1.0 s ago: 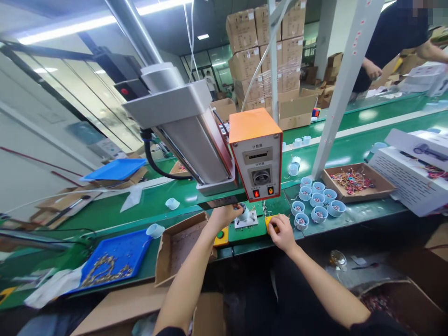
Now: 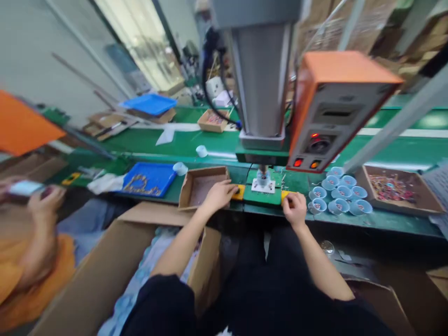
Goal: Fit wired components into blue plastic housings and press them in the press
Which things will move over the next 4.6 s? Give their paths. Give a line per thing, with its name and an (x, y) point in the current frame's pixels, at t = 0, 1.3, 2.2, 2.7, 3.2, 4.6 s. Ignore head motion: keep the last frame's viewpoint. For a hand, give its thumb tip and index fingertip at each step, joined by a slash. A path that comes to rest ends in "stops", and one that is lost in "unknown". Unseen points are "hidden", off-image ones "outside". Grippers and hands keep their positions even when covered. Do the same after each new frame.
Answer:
blue plastic housing: (317, 206) (316, 198) (263, 181) stops
left hand: (235, 190)/(237, 191) (219, 195)/(220, 198) (225, 190)/(226, 191) (236, 193)/(237, 195) (257, 176)/(253, 176) (256, 173)/(255, 176)
right hand: (286, 198)/(285, 201) (307, 197)/(313, 191) (255, 182)/(263, 174) (283, 200)/(283, 199) (283, 204)/(283, 201) (287, 204)/(285, 201)

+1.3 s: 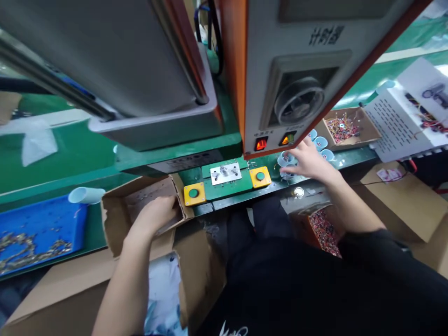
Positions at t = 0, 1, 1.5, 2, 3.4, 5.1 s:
blue plastic housing: (287, 163) (223, 169) (221, 167) (221, 167) (221, 167) hidden
left hand: (174, 205)/(177, 206) (176, 199)/(180, 198) (195, 196)/(198, 196) (211, 168)/(206, 168) (209, 163)/(210, 166) (162, 208)/(162, 209)
right hand: (278, 166)/(282, 156) (212, 173)/(220, 158) (254, 180)/(255, 178) (256, 183)/(255, 179) (260, 183)/(257, 180) unknown

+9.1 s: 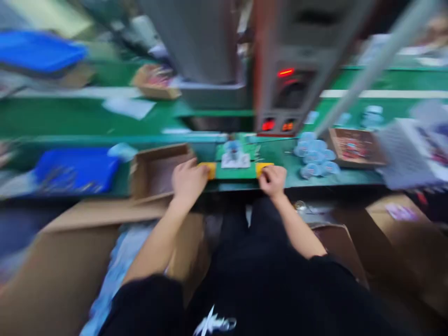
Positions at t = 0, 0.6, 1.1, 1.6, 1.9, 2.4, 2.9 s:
blue plastic housing: (310, 171) (310, 171) (310, 171) (310, 171) (313, 173) (252, 160) (236, 152)
left hand: (209, 169)/(212, 175) (145, 244)/(152, 243) (181, 174)/(182, 173) (180, 180)/(180, 182) (184, 180)/(180, 184) (177, 165)/(181, 165) (195, 169)/(199, 169)
right hand: (261, 174)/(261, 174) (242, 163)/(251, 135) unknown

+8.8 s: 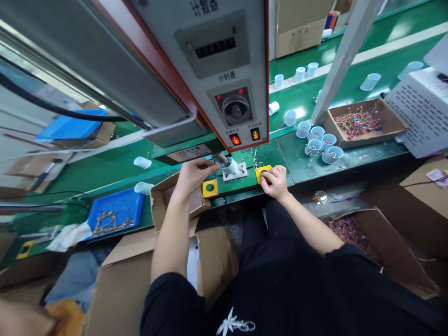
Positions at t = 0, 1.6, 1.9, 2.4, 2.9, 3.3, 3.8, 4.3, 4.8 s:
blue plastic housing: (303, 129) (303, 129) (303, 129) (303, 129) (303, 129) (300, 113) (228, 165) (228, 161) (227, 161)
left hand: (221, 165)/(216, 166) (208, 186)/(211, 187) (199, 201)/(201, 199) (201, 202)/(204, 204) (201, 202)/(203, 204) (194, 195)/(196, 198) (193, 193)/(196, 197) (195, 192)/(199, 195) (196, 192)/(198, 193)
right hand: (262, 177)/(260, 177) (263, 177)/(260, 179) (264, 177)/(261, 178) (225, 161)/(229, 151) (265, 123)/(273, 112) (288, 121)/(292, 112) (220, 170)/(222, 156) (220, 170)/(226, 155) (218, 168)/(224, 152)

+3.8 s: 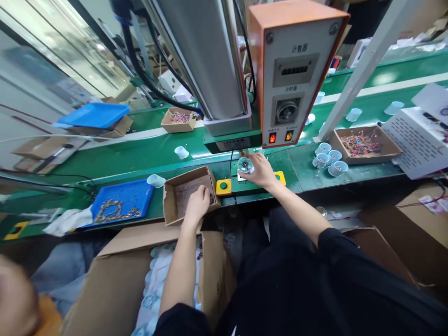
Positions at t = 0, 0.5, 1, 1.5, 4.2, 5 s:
right hand: (238, 170)/(241, 156) (237, 170)/(244, 157) (236, 167)/(242, 154) (238, 169)/(244, 153) (271, 181)/(271, 181) (264, 174)/(266, 168)

